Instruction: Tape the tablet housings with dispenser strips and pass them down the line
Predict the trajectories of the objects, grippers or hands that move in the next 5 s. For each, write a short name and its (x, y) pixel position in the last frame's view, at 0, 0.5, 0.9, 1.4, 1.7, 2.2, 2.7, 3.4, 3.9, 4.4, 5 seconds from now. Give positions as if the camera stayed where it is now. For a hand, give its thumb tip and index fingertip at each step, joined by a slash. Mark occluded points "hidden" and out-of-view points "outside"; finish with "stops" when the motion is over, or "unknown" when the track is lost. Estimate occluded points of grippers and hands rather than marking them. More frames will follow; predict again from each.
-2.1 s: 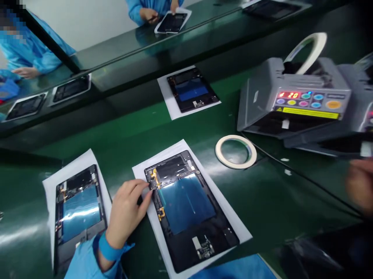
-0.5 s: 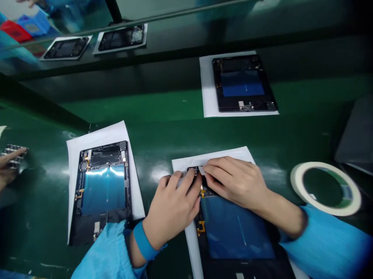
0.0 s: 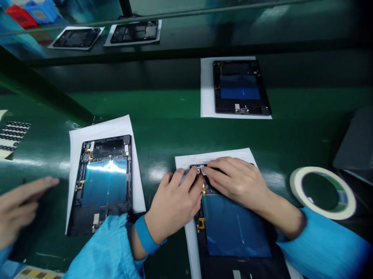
black tablet housing on white sheet: (236, 225) (236, 225) (236, 225) (241, 230) (235, 233) (100, 180) (103, 159) stops
black tablet housing on white sheet: (240, 87) (240, 87) (240, 87) (240, 87) (240, 87) (195, 90) (191, 85) (222, 190) (238, 204) (260, 225) (260, 225)
small white tape strip: outside outside outside outside outside outside outside outside outside outside (324, 186)
left hand: (200, 193)/(202, 176) (199, 194)/(203, 176) (198, 193)/(201, 179) (170, 211)/(175, 191) (210, 226)/(205, 224) (73, 174)/(73, 174) (166, 190)/(167, 181) unknown
right hand: (210, 173)/(205, 171) (209, 175)/(202, 169) (221, 187)/(206, 178) (242, 170)/(234, 158) (238, 169)/(231, 157) (203, 112)/(204, 113) (193, 116)/(195, 108) (272, 267)/(265, 270) outside outside (365, 197)/(350, 190)

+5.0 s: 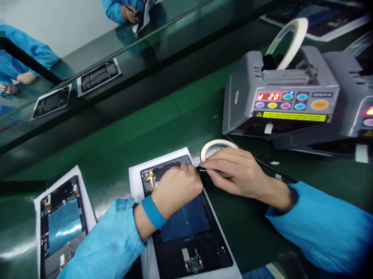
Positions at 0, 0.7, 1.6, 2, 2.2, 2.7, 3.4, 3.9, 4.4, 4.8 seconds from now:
small white tape strip: (202, 169) (203, 172) (202, 179) (201, 182) (198, 185) (201, 184) (199, 185) (194, 195) stops
left hand: (191, 178)/(188, 182) (189, 176)/(189, 182) (195, 183)/(198, 187) (189, 180)/(192, 184) (191, 183)/(193, 188) (194, 184)/(196, 187) (192, 180)/(195, 184) (191, 180)/(192, 184) stops
right hand: (210, 171)/(203, 169) (203, 174)/(199, 168) (202, 183)/(195, 173) (203, 186)/(196, 177) (203, 187)/(196, 178) (205, 185)/(196, 176) (204, 188)/(197, 178) (201, 191)/(194, 182) stops

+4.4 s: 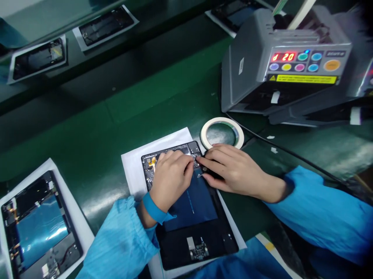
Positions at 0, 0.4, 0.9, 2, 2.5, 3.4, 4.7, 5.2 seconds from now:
small white tape strip: (199, 176) (199, 176) (197, 153) (197, 154) (195, 154) hidden hidden hidden
small white tape strip: (356, 115) (356, 115) hidden hidden hidden hidden (350, 116) (158, 164)
left hand: (192, 162)/(192, 165) (192, 162)/(192, 165) (191, 161)/(192, 165) (192, 161)/(192, 167) (191, 161)/(192, 166) (192, 162)/(191, 168) (159, 203)/(155, 208) (151, 193)/(151, 173)
right hand: (205, 172)/(198, 160) (205, 172)/(197, 161) (204, 151)/(200, 147) (204, 153)/(201, 150) (202, 152)/(200, 150) (201, 165)/(196, 159) outside/(367, 131) (160, 167)/(158, 164)

